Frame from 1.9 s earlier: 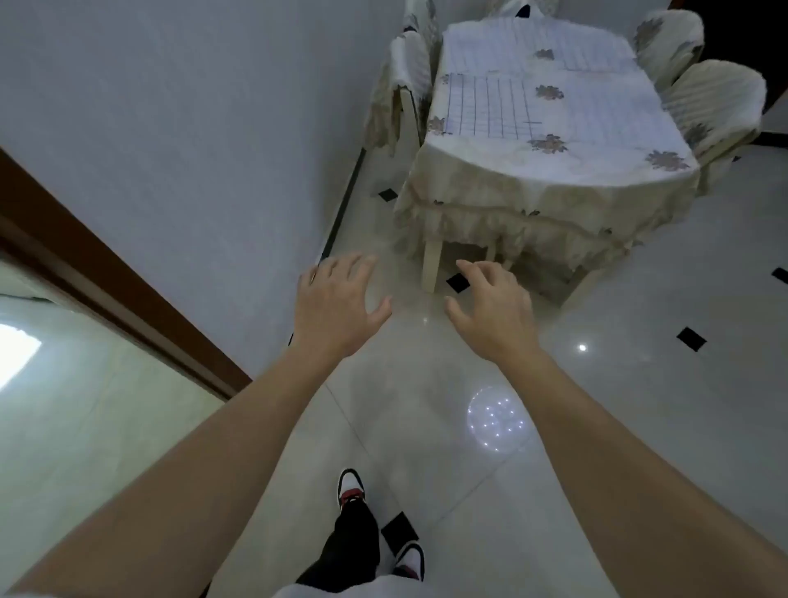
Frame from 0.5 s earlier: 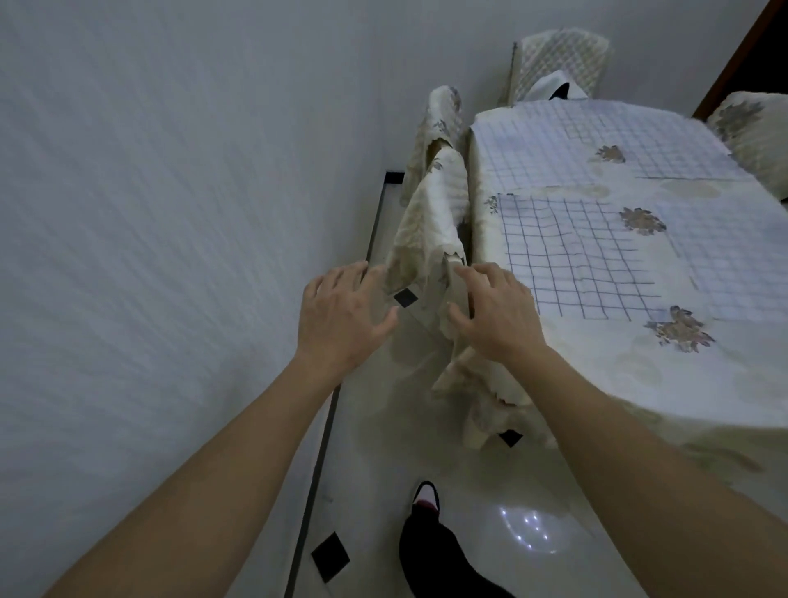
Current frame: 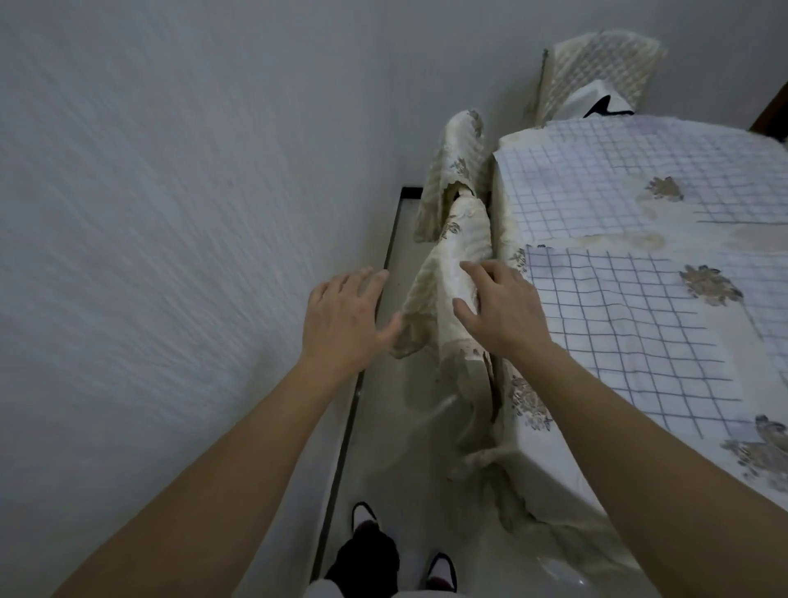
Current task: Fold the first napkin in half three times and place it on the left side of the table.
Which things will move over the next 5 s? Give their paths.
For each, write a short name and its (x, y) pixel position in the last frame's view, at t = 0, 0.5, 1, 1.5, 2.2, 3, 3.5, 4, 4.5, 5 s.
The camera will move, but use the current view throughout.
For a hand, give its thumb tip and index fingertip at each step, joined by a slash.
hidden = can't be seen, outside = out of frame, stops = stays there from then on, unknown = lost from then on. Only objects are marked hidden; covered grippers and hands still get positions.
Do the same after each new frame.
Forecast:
white napkin with black grid: (630, 335) (630, 335) (630, 335) (630, 335) (605, 334) (606, 330) (589, 322) (577, 315) (597, 314) (606, 321)
left hand: (398, 313)/(379, 277) (449, 222)/(450, 198) (539, 242)/(558, 224) (539, 286)/(568, 285) (523, 298)/(547, 307) (531, 273)/(544, 288) (524, 263)/(529, 287) (515, 263)/(519, 281) (603, 249)/(602, 262) (615, 253)/(625, 258)
right hand: (457, 303)/(466, 269) (495, 243)/(511, 224) (581, 294)/(614, 286) (567, 336)/(595, 341) (530, 343)/(562, 350) (538, 368)/(555, 367) (523, 365)/(536, 365) (522, 369)/(538, 359) (663, 346)/(670, 350) (679, 362)/(706, 371)

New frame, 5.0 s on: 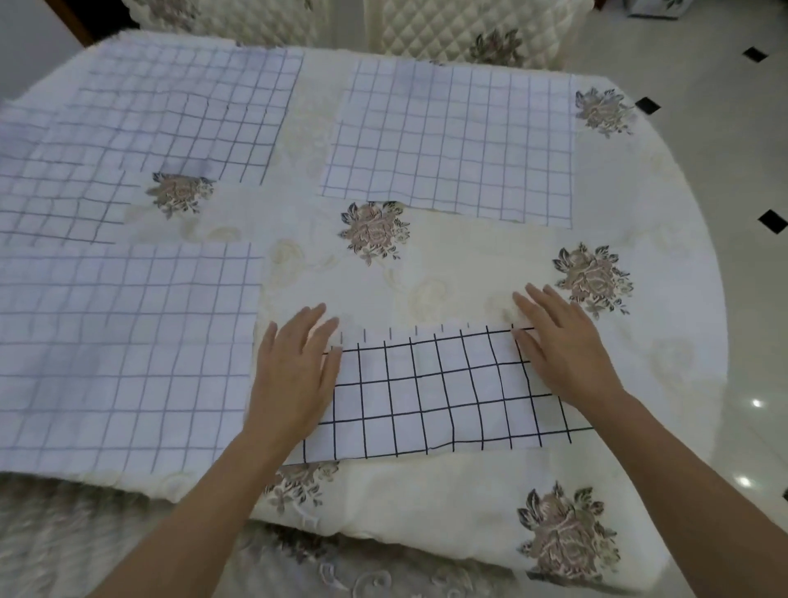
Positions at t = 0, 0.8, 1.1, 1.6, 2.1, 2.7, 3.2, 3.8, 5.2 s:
white napkin with black grid: (441, 392) (435, 383) (435, 383) (435, 383) (435, 383) (435, 383) (435, 383) (435, 383) (532, 405)
left hand: (332, 350)/(332, 326) (365, 411)/(355, 364) (365, 403)/(359, 353) (426, 409)/(416, 357) (374, 398)/(357, 349) (334, 372)/(309, 326) (328, 397)/(304, 347) (555, 404)/(592, 377) (675, 332)/(651, 324)
right hand: (521, 331)/(520, 300) (514, 403)/(533, 357) (513, 404)/(536, 355) (431, 404)/(448, 354) (510, 392)/(539, 345) (543, 371)/(574, 329) (531, 387)/(560, 341) (587, 427)/(615, 414) (670, 371)/(656, 348)

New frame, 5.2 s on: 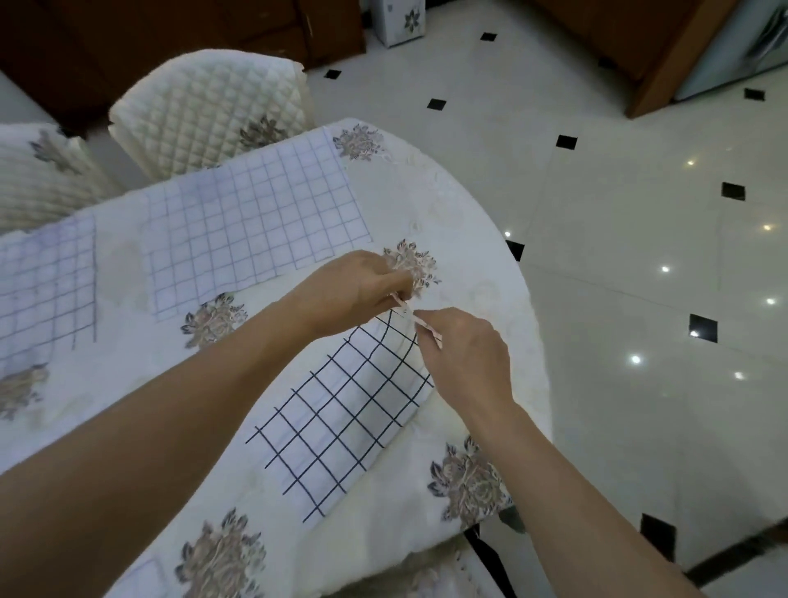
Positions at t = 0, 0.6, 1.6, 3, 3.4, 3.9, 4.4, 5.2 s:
white napkin with black grid: (347, 407) (304, 445) (268, 463) (264, 471) stops
left hand: (405, 296)/(400, 296) (261, 464)/(272, 455) (306, 484)/(283, 438) (307, 458)/(272, 425) (300, 458)/(257, 426) (277, 468)/(234, 437) (281, 445)/(246, 412) (307, 423)/(317, 377)
right hand: (423, 323)/(413, 310) (305, 506)/(301, 475) (341, 422)/(339, 401) (293, 431)/(296, 379) (310, 413)/(323, 357) (340, 420)/(352, 362) (322, 412)/(330, 357) (376, 426)/(387, 394)

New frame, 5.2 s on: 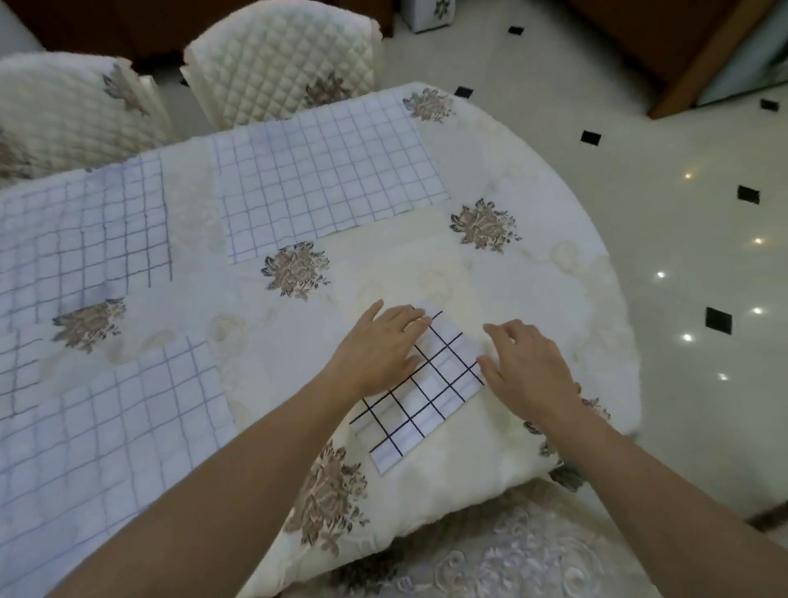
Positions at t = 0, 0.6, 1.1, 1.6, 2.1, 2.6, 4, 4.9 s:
white napkin with black grid: (412, 388) (421, 385) (470, 351) (463, 357) (452, 375) (437, 386) (453, 393) (441, 382)
left hand: (422, 354)/(430, 313) (444, 336)/(458, 328) (477, 301)/(475, 295) (453, 311)/(459, 308) (407, 379)/(435, 362) (408, 401)/(415, 393) (435, 373)/(444, 330) (448, 403)/(457, 357)
right hand: (486, 363)/(494, 335) (470, 355)/(484, 353) (502, 318)/(516, 309) (503, 336)/(495, 316) (486, 412)/(467, 379) (473, 434)/(460, 417) (467, 435)/(460, 419) (431, 391)/(456, 346)

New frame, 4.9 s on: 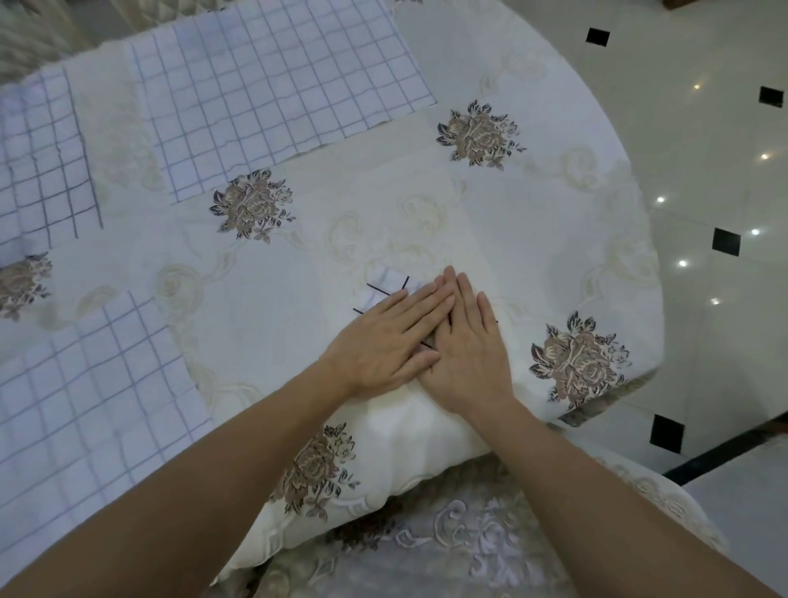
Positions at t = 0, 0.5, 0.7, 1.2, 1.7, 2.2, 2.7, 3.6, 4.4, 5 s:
white napkin with black grid: (421, 321) (421, 321) (421, 321) (421, 321) (421, 321) (421, 321) (446, 318) (436, 322) (443, 320) (445, 301)
left hand: (437, 350)/(445, 295) (402, 323)/(414, 290) (426, 306)/(430, 266) (411, 309)/(402, 260) (403, 312)/(395, 261) (397, 294)/(378, 243) (373, 374)/(373, 377) (391, 360)/(397, 373) (396, 350)/(399, 360) (388, 337)/(393, 339)
right hand: (418, 337)/(443, 282) (423, 346)/(467, 290) (422, 332)/(446, 278) (424, 358)/(475, 298) (416, 362)/(458, 300) (421, 332)/(460, 305) (441, 279)/(440, 276) (429, 293)/(436, 292) (432, 294)/(441, 292) (433, 265)/(435, 279)

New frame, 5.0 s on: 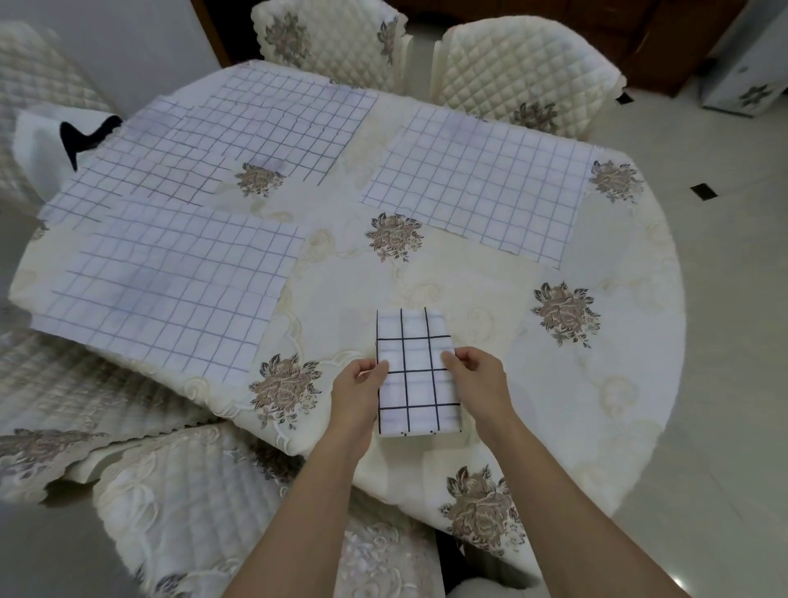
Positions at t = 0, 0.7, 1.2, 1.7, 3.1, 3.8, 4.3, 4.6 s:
white napkin with black grid: (416, 371) (513, 422) (774, 538) outside (619, 348) (568, 467) (501, 461) (501, 466)
left hand: (385, 368)/(387, 372) (470, 388)/(471, 394) (679, 471)/(677, 479) outside (571, 373)/(574, 376) (525, 495)/(534, 497) (462, 485)/(470, 488) (464, 494)/(466, 501)
right hand: (447, 355)/(440, 363) (554, 411)/(543, 432) (787, 529)/(768, 534) outside (596, 320)/(612, 334) (535, 419)/(549, 433) (483, 412)/(491, 421) (484, 417)/(490, 416)

